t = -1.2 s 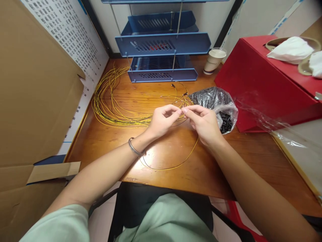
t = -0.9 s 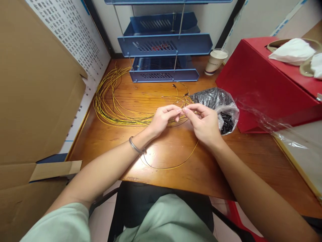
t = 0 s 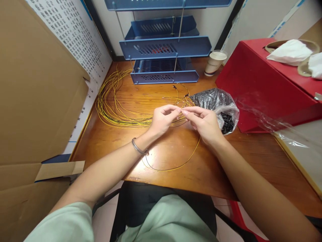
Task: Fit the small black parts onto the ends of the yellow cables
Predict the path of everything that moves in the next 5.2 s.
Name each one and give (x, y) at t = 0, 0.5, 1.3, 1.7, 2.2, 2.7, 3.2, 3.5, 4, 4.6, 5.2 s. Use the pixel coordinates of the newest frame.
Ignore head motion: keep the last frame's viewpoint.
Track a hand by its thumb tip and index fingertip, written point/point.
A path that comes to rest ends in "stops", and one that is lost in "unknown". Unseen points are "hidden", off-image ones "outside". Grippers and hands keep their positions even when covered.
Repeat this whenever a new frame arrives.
single yellow cable: (179, 167) (179, 167) (180, 173) (180, 174) (179, 174) (179, 176) stops

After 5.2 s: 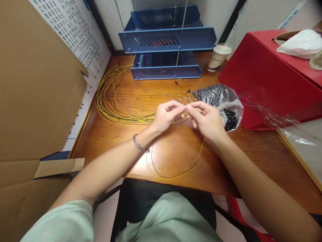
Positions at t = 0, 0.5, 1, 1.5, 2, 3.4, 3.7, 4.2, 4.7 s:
small black connector part: hidden hidden hidden hidden hidden (208, 100) (204, 102) (195, 99) (196, 98)
left hand: (189, 106)/(185, 112) (189, 106)/(186, 113) (190, 107)/(187, 113) (190, 109)/(187, 117) (189, 111)/(188, 118) (194, 109)/(190, 117) (193, 108)/(193, 114) (192, 108)/(189, 114) (191, 108)/(190, 114)
right hand: (185, 106)/(186, 109) (186, 105)/(188, 108) (187, 105)/(187, 108) (185, 106)/(188, 110) (182, 107)/(189, 112) (208, 100)/(206, 95) (204, 100)/(203, 98) (194, 101)/(195, 100) (195, 100)/(197, 98)

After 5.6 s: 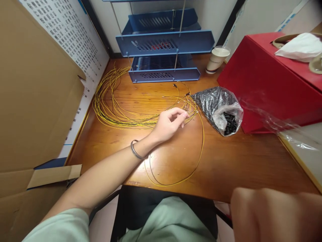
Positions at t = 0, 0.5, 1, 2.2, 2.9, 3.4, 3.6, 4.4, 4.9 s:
single yellow cable: (181, 182) (182, 183) (182, 183) (172, 185) (174, 183) (175, 185) stops

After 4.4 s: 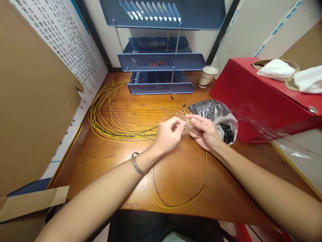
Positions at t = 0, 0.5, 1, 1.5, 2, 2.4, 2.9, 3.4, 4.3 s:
right hand: (191, 120)/(186, 118) (187, 123)/(188, 125) (189, 122)/(192, 125) (201, 112)/(198, 124) (189, 123)/(189, 124) (195, 118)/(199, 128) (188, 123)/(185, 123) (203, 109)/(191, 112) (187, 122)/(187, 115)

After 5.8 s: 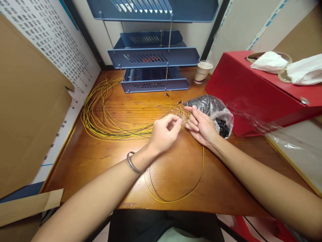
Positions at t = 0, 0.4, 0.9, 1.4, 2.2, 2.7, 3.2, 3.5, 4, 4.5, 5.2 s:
small black connector part: hidden (188, 113) (186, 111) (183, 112) (180, 115) stops
left hand: (182, 121)/(181, 126) (182, 121)/(181, 126) (182, 121)/(181, 126) (179, 121)/(177, 126) (178, 122)/(176, 128) (178, 121)/(177, 127) (178, 121)/(178, 126) (174, 122)/(175, 129) (178, 121)/(178, 127) stops
right hand: (191, 105)/(184, 109) (189, 114)/(182, 107) (187, 112)/(183, 109) (186, 112)/(184, 110) (184, 117)/(179, 113) stops

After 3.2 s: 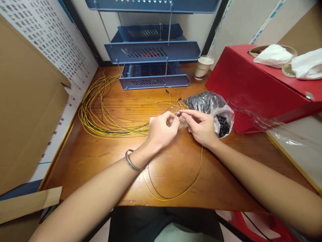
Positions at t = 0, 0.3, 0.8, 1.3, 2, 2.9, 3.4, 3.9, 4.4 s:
single yellow cable: (178, 196) (178, 196) (179, 196) (179, 195) (180, 194) (180, 192) (180, 190) (182, 188) (182, 187)
right hand: (182, 114)/(178, 112) (182, 114)/(178, 112) (182, 114)/(178, 112) (182, 115)/(178, 113) (182, 114)/(179, 111) (182, 114)/(183, 113) stops

